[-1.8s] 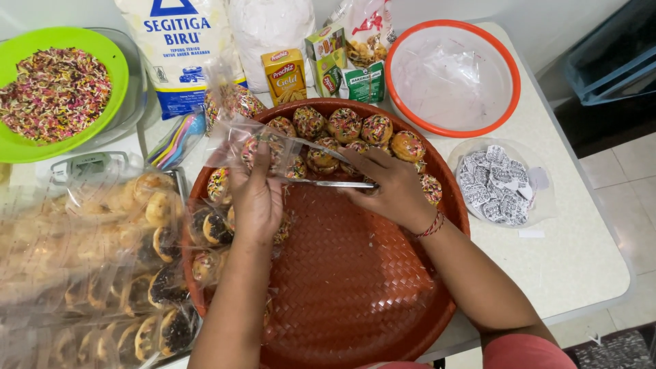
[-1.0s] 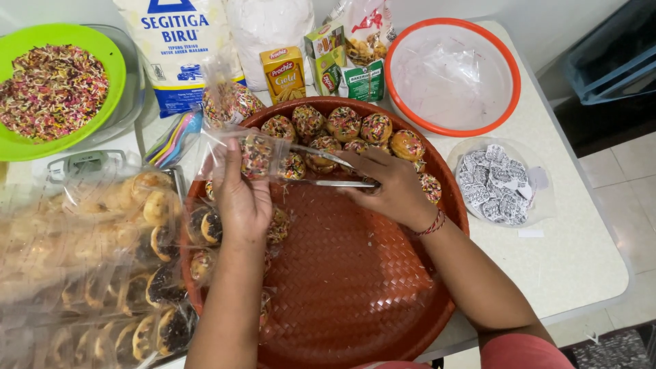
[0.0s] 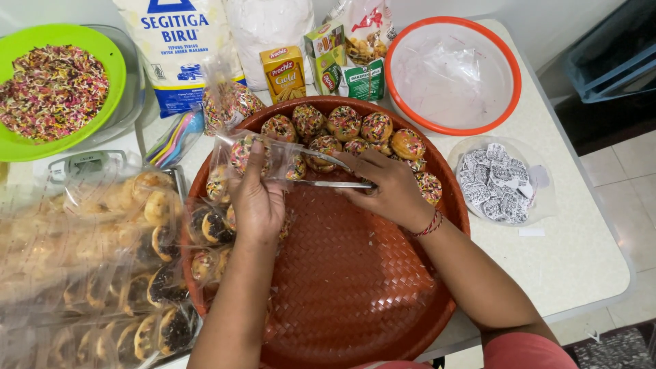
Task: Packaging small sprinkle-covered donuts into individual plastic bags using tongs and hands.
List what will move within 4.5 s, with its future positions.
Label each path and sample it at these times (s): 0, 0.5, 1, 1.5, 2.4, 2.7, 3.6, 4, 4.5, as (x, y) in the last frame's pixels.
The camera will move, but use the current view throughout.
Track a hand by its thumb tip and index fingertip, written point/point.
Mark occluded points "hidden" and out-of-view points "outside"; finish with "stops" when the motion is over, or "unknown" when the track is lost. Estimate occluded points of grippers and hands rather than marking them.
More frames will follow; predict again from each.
metal tongs: (333, 173) (340, 168) (334, 178) (331, 178) (344, 168) (329, 189) (349, 261) (363, 270) (363, 270)
sprinkle donut: (249, 155) (247, 150) (246, 160) (245, 160) (220, 157) (215, 188) (273, 292) hidden hidden
small clear plastic bag: (256, 157) (263, 152) (255, 163) (258, 162) (240, 161) (228, 206) (273, 294) hidden hidden
left hand: (258, 149)/(251, 148) (224, 143)/(238, 131) (228, 145)/(234, 141) (245, 148)/(251, 143) (226, 151)/(225, 147) (235, 214)/(191, 177) (267, 301)/(276, 277) (272, 302)/(268, 279) (353, 294)/(344, 250)
right hand: (336, 186)/(350, 174) (342, 184)/(342, 149) (338, 188)/(333, 163) (336, 189)/(330, 162) (357, 182)/(359, 150) (348, 196)/(339, 169) (369, 278)/(354, 235) (374, 255)/(364, 219) (432, 120)/(424, 101)

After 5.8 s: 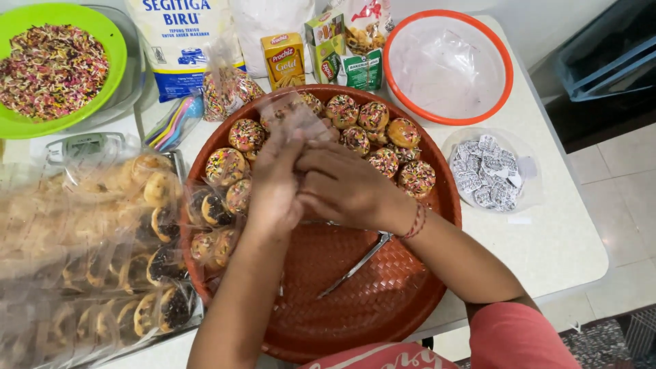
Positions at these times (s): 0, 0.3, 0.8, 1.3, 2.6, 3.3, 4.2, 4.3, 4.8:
small clear plastic bag: (292, 121) (273, 124) (310, 160) (319, 185) (321, 178) (319, 174) (322, 147) (323, 147) (313, 152)
left hand: (295, 131)/(297, 117) (276, 138)/(285, 132) (303, 155)/(311, 154) (318, 168)/(328, 183) (317, 169)/(318, 177) (322, 163)/(328, 160) (289, 143)/(295, 138) stops
right hand: (297, 198)/(303, 187) (335, 147)/(332, 136) (345, 145)/(335, 135) (334, 160)/(325, 148) (328, 176)/(320, 161) (327, 177)/(326, 160) (337, 151)/(341, 157) (337, 147)/(340, 155) (326, 159)/(324, 147)

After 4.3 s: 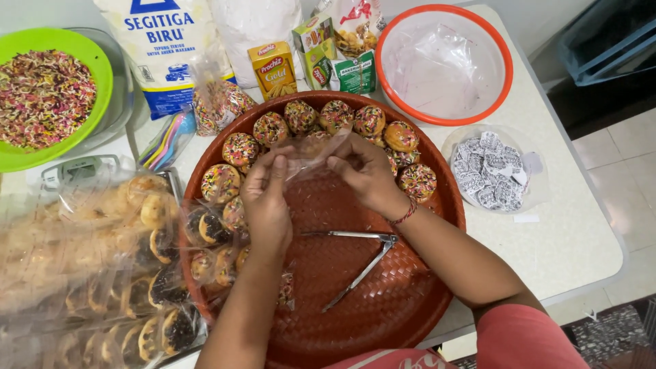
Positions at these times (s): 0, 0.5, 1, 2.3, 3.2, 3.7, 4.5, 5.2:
metal tongs: (361, 253) (361, 253) (361, 253) (361, 253) (361, 253) (348, 251) (314, 180) (333, 197)
small clear plastic bag: (313, 156) (303, 162) (302, 161) (306, 168) (257, 178) (206, 189) (219, 185) (230, 181)
sprinkle donut: (279, 161) (279, 161) (279, 161) (279, 161) (279, 161) (279, 161) (279, 161) (291, 188)
left hand: (276, 155)/(284, 148) (277, 156)/(279, 149) (282, 160)/(282, 153) (258, 160)/(247, 141) (226, 161)/(228, 159) (159, 182)/(170, 174) (173, 175)/(182, 167) (181, 172)/(193, 159)
right hand: (327, 155)/(331, 162) (317, 167)/(314, 155) (311, 176)/(308, 161) (295, 188)/(276, 169) (318, 207)/(296, 184) (367, 274)/(341, 228) (328, 204)/(329, 172) (348, 221)/(349, 184)

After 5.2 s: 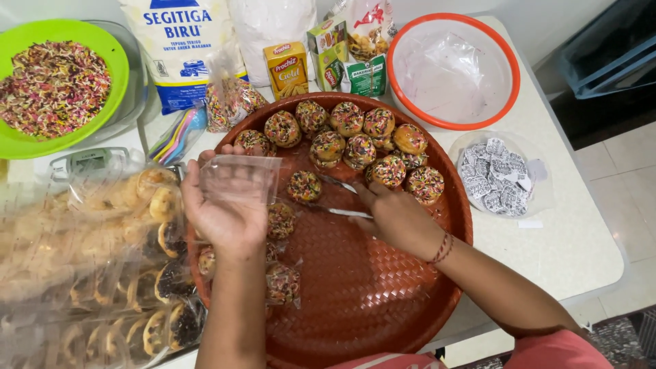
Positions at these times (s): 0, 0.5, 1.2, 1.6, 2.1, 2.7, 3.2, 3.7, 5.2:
metal tongs: (340, 199) (331, 176) (332, 184) (333, 185) (333, 185) (334, 187) (339, 186) (369, 231) (375, 278)
small clear plastic bag: (241, 179) (217, 164) (256, 166) (264, 161) (266, 161) (273, 161) (290, 165) (258, 163) (280, 249)
sprinkle donut: (304, 187) (280, 156) (279, 166) (279, 163) (281, 165) (270, 161) (274, 159) (238, 156) (288, 247)
left hand: (194, 168)/(206, 156) (176, 171)/(181, 164) (215, 156)/(204, 137) (232, 159)/(214, 134) (272, 159)/(231, 128) (280, 158)/(243, 131) (295, 167)/(266, 140) (264, 157)/(232, 144) (345, 304)/(338, 301)
right hand: (355, 223)/(355, 187) (345, 198)/(346, 161) (343, 202)/(341, 166) (342, 205)/(343, 167) (344, 206)/(344, 165) (346, 205)/(343, 170) (343, 205)/(344, 170) (385, 244)/(369, 215) (299, 246)/(284, 237)

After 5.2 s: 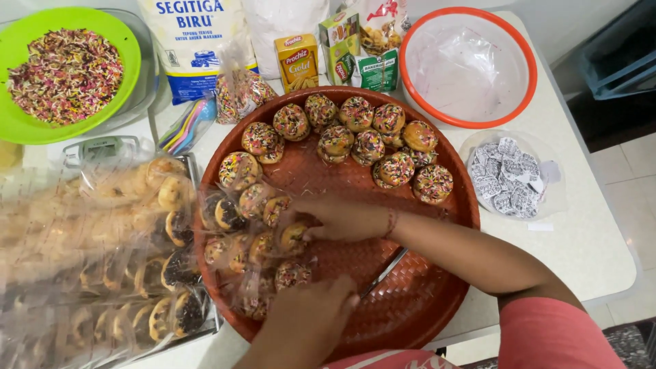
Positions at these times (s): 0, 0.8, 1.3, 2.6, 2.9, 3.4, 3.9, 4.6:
metal tongs: (383, 271) (383, 271) (367, 253) (287, 164) (281, 164) (281, 163) (329, 149) (342, 180)
sprinkle donut: (293, 276) (275, 275) stops
small clear plastic bag: (291, 276) (273, 276) stops
sprinkle donut: (239, 170) (239, 170) (239, 170) (239, 170) (238, 169) (243, 164) (289, 146) (306, 164)
left hand: (351, 297)/(344, 293) (310, 291)/(311, 265) (345, 277)/(335, 274) (331, 253)/(320, 236) (332, 253)/(320, 236) (332, 253)/(319, 237) (331, 250)/(307, 214) (322, 279)/(314, 252)
right hand: (307, 237)/(292, 227) (304, 245)/(288, 212) (407, 266)/(371, 223) (291, 154)/(305, 180) (285, 155)/(300, 171) (295, 162)/(333, 169) (348, 150)/(369, 176) (361, 191)/(393, 206)

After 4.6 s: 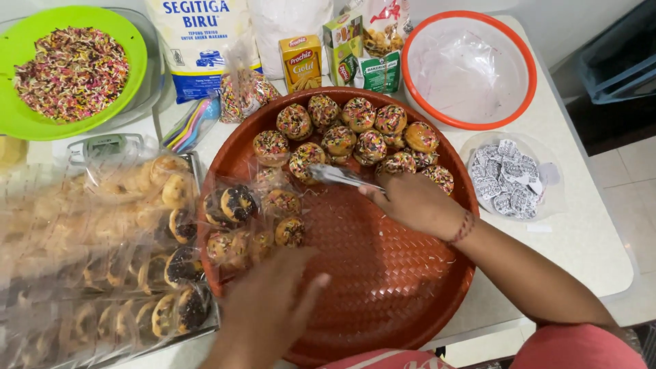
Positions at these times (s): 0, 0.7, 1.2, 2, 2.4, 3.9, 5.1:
metal tongs: (343, 178) (351, 164) (352, 163) (339, 206) (330, 208) (338, 193) (316, 208)
bagged pink sprinkle donut: (270, 182) (270, 182) (270, 182) (256, 182) (253, 180) (274, 178) hidden
left hand: (323, 275)/(316, 249) (267, 131)/(250, 145) (268, 154)/(246, 141) (237, 194)/(245, 168) (253, 203)/(237, 185) (254, 193)/(262, 169) (263, 203)/(260, 190)
right hand: (362, 190)/(393, 205) (367, 187)/(376, 160) (369, 188)/(376, 161) (362, 219)/(357, 196) (347, 223)/(348, 200) (363, 197)/(355, 183) (339, 217)/(339, 203)

